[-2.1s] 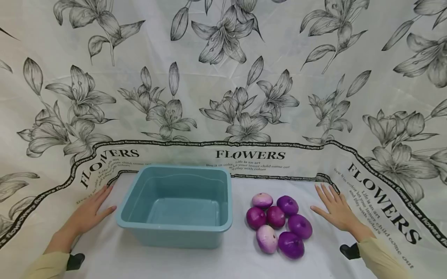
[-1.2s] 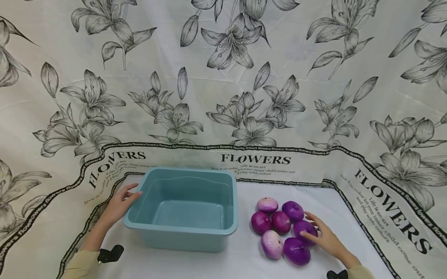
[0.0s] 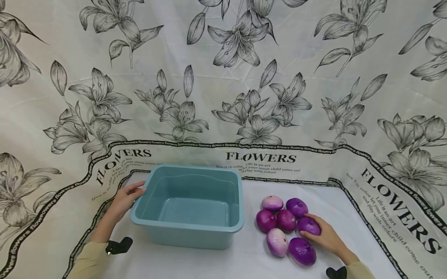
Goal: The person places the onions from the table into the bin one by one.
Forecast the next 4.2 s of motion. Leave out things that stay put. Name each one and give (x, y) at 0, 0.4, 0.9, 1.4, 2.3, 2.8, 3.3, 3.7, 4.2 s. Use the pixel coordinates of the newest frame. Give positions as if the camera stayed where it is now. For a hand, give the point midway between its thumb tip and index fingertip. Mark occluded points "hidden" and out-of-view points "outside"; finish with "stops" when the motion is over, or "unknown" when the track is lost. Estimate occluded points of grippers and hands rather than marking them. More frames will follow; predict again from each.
dark purple onion: (309, 228) (309, 221) (288, 209) (269, 191) (218, 184) (194, 192) (186, 204) (187, 208) (195, 204)
right hand: (308, 221) (308, 215) (287, 206) (268, 190) (219, 184) (197, 193) (189, 205) (192, 211) (194, 205)

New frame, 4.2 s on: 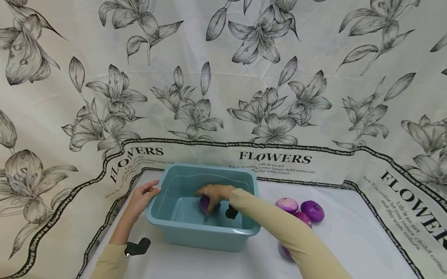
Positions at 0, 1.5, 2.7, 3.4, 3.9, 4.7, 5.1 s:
dark purple onion: (321, 257) (321, 257) (321, 257) (319, 256) (320, 256) (307, 222) (285, 202)
right hand: (207, 205) (255, 189) (312, 241) (316, 254) (318, 254) (305, 222) (284, 203)

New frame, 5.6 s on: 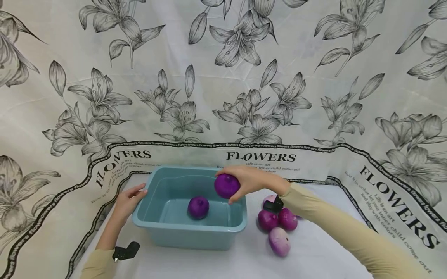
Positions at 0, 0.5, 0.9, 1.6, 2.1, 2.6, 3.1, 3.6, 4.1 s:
dark purple onion: (227, 186) (194, 186) (182, 196) (181, 202) (184, 205) (187, 203) stops
right hand: (230, 188) (197, 189) (186, 199) (185, 204) (189, 206) (192, 204) (196, 191) (209, 188) (232, 190)

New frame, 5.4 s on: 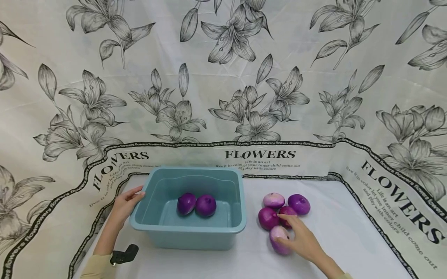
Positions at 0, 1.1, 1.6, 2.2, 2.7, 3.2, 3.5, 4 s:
pale pink onion: (280, 240) (275, 245) (269, 245) (264, 244) (267, 230) (264, 206) (253, 193) (225, 182)
right hand: (282, 225) (274, 244) (271, 246) (267, 244) (270, 229) (266, 205) (256, 192) (230, 182)

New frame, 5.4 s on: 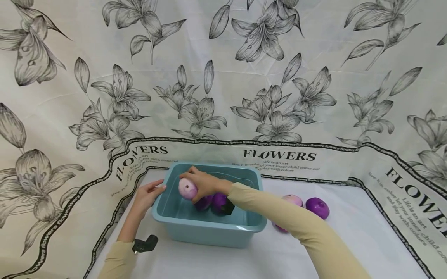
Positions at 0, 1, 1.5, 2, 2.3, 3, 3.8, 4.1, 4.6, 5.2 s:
pale pink onion: (188, 188) (183, 200) (183, 200) (188, 209) stops
magenta onion: (279, 228) (279, 228) (279, 228) (279, 228) (279, 228) (279, 228) (279, 228) (279, 228) (279, 228) (289, 220)
right hand: (193, 189) (190, 200) (189, 197) (194, 188) (200, 184) (230, 173) (281, 181) (292, 194) (295, 213) (290, 218)

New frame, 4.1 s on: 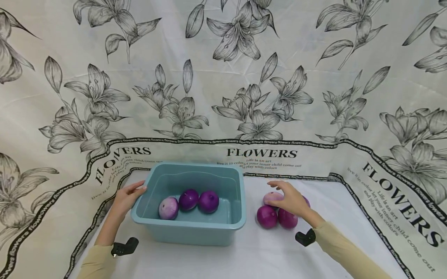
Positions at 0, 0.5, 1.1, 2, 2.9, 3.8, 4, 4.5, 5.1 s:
magenta onion: (267, 216) (267, 216) (266, 216) (255, 215) (256, 212) (252, 176) (237, 172) (201, 176) (184, 197)
right hand: (273, 191) (277, 209) (272, 215) (258, 215) (258, 211) (252, 177) (238, 173) (204, 181) (190, 200)

